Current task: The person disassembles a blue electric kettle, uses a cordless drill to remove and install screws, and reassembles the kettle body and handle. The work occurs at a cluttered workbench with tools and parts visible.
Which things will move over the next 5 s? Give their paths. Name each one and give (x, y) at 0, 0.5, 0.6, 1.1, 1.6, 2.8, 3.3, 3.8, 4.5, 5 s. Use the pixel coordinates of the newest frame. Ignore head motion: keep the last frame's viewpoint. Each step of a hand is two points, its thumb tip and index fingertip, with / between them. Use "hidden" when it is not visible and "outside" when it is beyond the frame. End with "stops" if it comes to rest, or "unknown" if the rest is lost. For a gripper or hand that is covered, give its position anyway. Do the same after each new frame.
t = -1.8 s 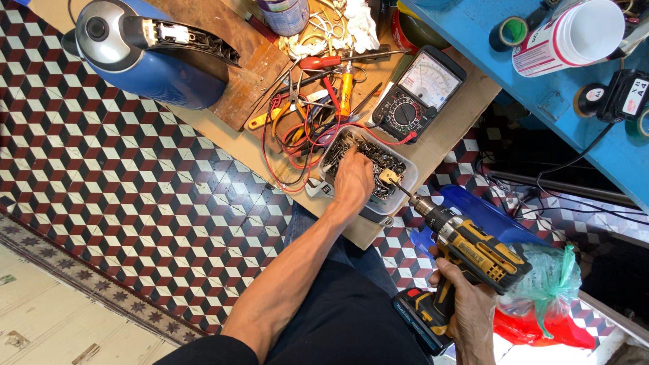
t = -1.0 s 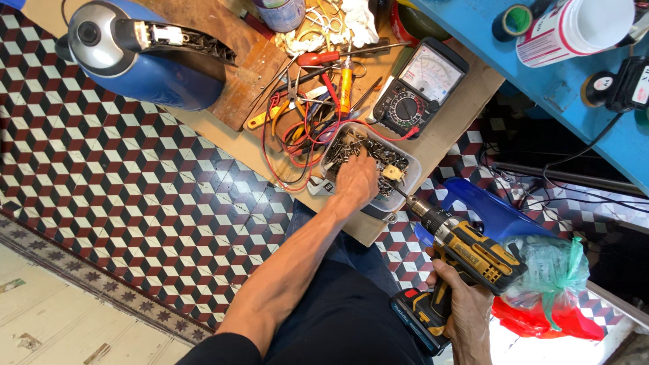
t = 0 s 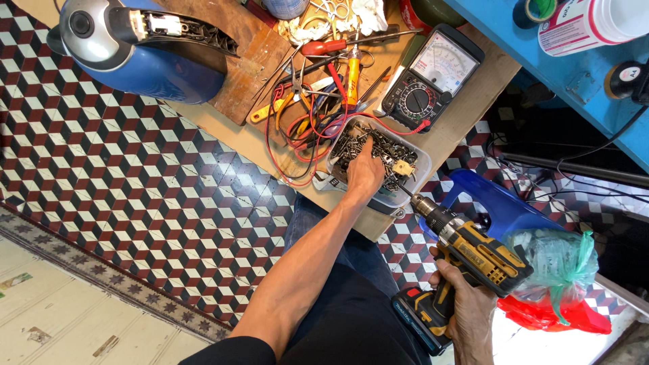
yellow and black cordless drill: (469, 260) (470, 253) (470, 253) (474, 260) (467, 260) (498, 234) (494, 211) (460, 198) (464, 194) (468, 198)
small metal screw: hidden hidden hidden hidden hidden (371, 138) (342, 105) (329, 99) (320, 100) (333, 100)
left hand: (377, 160)/(367, 137) (381, 168)/(364, 139) (377, 164)/(367, 141) (354, 144)/(357, 139) (361, 141)/(357, 136) (360, 137)/(367, 132) (322, 108)/(339, 105) (312, 98)/(328, 103) (306, 91)/(319, 97) (325, 88)/(333, 99)
right hand: (443, 263)/(452, 245) (442, 256)/(451, 239) (444, 256)/(452, 239) (445, 261)/(454, 245) (442, 261)/(448, 245) (468, 241)/(471, 224) (456, 219)/(457, 198) (425, 207)/(429, 182) stops

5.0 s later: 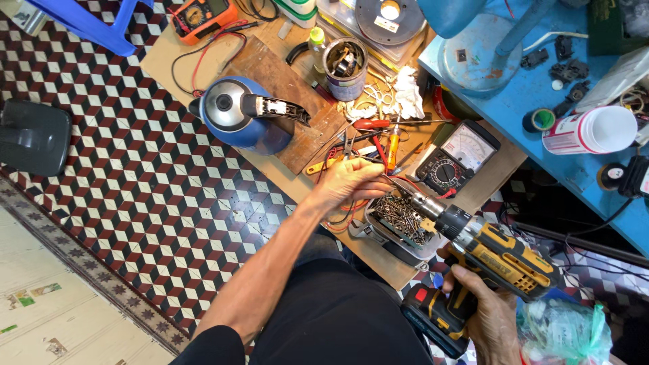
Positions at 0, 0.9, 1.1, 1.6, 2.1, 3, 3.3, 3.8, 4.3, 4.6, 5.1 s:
yellow and black cordless drill: (492, 266) (463, 215) (440, 182) (390, 148) (382, 138) (361, 124) (360, 117) (359, 116) (360, 116) (353, 122) (354, 114)
small metal screw: (382, 173) (350, 122) (319, 114) hidden hidden hidden hidden hidden hidden hidden hidden
left hand: (378, 165)/(382, 172) (315, 148)/(320, 134) (257, 112)/(249, 94) (281, 115)/(255, 97) (279, 118)/(254, 102) stops
right hand: (457, 270)/(458, 250) (438, 223)/(443, 200) (409, 195)/(413, 174) (364, 167)/(367, 152) (360, 158)/(359, 141) (346, 150)/(344, 127) (340, 150)/(337, 125) (348, 146)/(342, 127) (347, 146)/(340, 130) (369, 147)/(346, 141) (347, 144)/(334, 124)

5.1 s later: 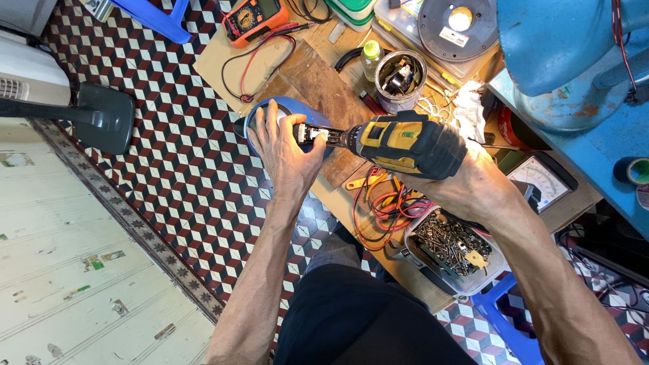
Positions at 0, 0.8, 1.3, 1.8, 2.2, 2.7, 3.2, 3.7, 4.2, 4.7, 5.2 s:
yellow and black cordless drill: (410, 149) (400, 150) (401, 148) (469, 223) (439, 246) (464, 279) (478, 258) (486, 258) (485, 277) stops
blue electric kettle: (290, 130) (291, 131) (291, 131) (296, 134) (297, 137) (301, 146) (295, 141) (336, 138) (401, 162) (411, 150) (422, 162)
left hand: (322, 137)/(300, 118) (315, 137)/(301, 119) (315, 136)/(300, 117) (312, 144)/(295, 123) (314, 155)/(291, 122) (311, 164)/(308, 129) (322, 155)/(328, 132) (344, 138)/(350, 111) (405, 160)/(418, 132) (397, 151)/(414, 121) (402, 150)/(419, 121)
right hand: (398, 181)/(386, 158) (408, 170)/(411, 160) (441, 142)/(400, 122) (435, 234)/(452, 204) (411, 253)/(414, 246) (444, 285)/(434, 274) (463, 267)/(469, 264) (488, 264)/(512, 274) (430, 173)/(469, 159) (421, 147)/(465, 135) (422, 140)/(468, 127)

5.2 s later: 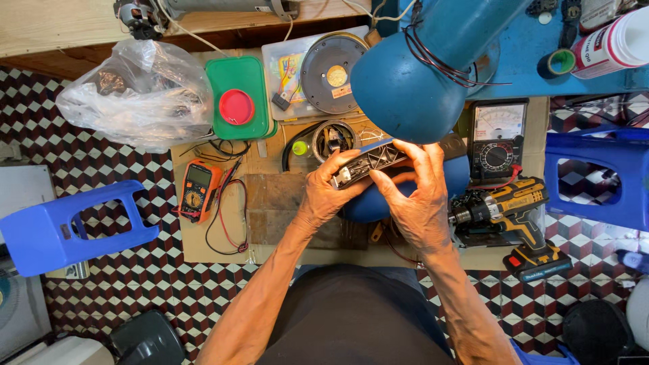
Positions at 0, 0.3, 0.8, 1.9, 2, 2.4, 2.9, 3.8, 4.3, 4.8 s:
blue electric kettle: (390, 182) (390, 177) (386, 173) (387, 176) (383, 176) (274, 234) (290, 222) stops
left hand: (368, 183)/(359, 153) (387, 174)/(376, 148) (406, 167)/(394, 153) (415, 170)/(406, 154) (408, 180)/(401, 159) (314, 245)/(307, 225) (334, 236)/(335, 217) (327, 235)/(286, 195) (309, 227)/(288, 196) (304, 225)/(287, 195)
right hand: (375, 173)/(395, 140) (397, 168)/(418, 139) (406, 169)/(427, 136) (419, 173)/(445, 132) (430, 179)/(456, 138) (442, 206)/(458, 178) (380, 234)/(382, 218) (360, 221)/(355, 208) (346, 230)/(353, 209) (345, 228)/(354, 207)

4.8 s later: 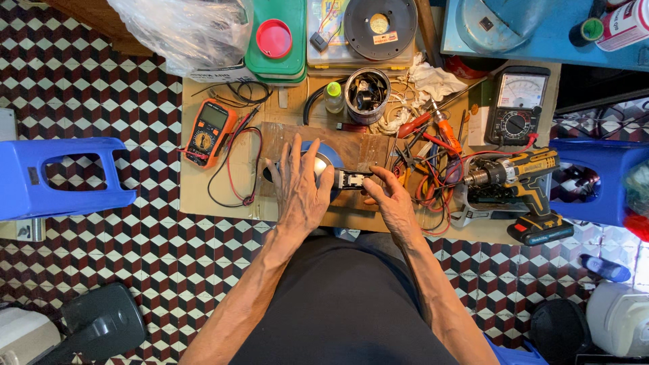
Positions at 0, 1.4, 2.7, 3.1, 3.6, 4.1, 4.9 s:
blue electric kettle: (315, 172) (319, 171) (316, 166) (311, 160) (304, 157) (303, 165) (311, 165)
left hand: (329, 172)/(314, 142) (354, 197)/(322, 138) (357, 177)/(320, 133) (346, 173)/(313, 129) (333, 182)/(302, 122) (268, 207)/(262, 197) (293, 148)/(278, 136)
right hand: (366, 182)/(371, 169) (370, 181)/(374, 167) (390, 162)/(375, 163) (365, 162)/(360, 159) (374, 148)/(364, 152) (423, 150)/(421, 144) (475, 85)/(468, 96)

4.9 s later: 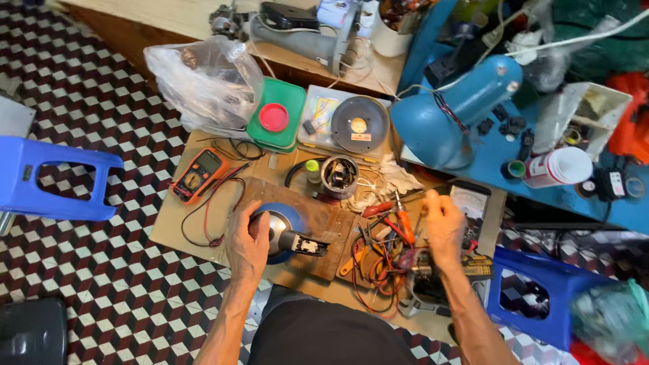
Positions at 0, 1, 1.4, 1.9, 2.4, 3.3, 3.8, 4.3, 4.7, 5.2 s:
left hand: (266, 215)/(256, 203) (206, 241)/(208, 245) (266, 254)/(257, 236) (243, 255)/(227, 237) (283, 259)/(242, 227) (334, 252)/(331, 229) (326, 250)/(322, 229) (413, 198)/(376, 146) (422, 159)/(401, 129) (265, 212)/(249, 188)
right hand: (430, 197)/(425, 204) (352, 160)/(360, 176) (360, 251)/(363, 251) (361, 274)/(365, 267) (422, 240)/(423, 231) (494, 200)/(510, 187) (461, 185)/(472, 172) (417, 181)/(424, 167) (376, 263)/(374, 253) (403, 255)/(403, 247)

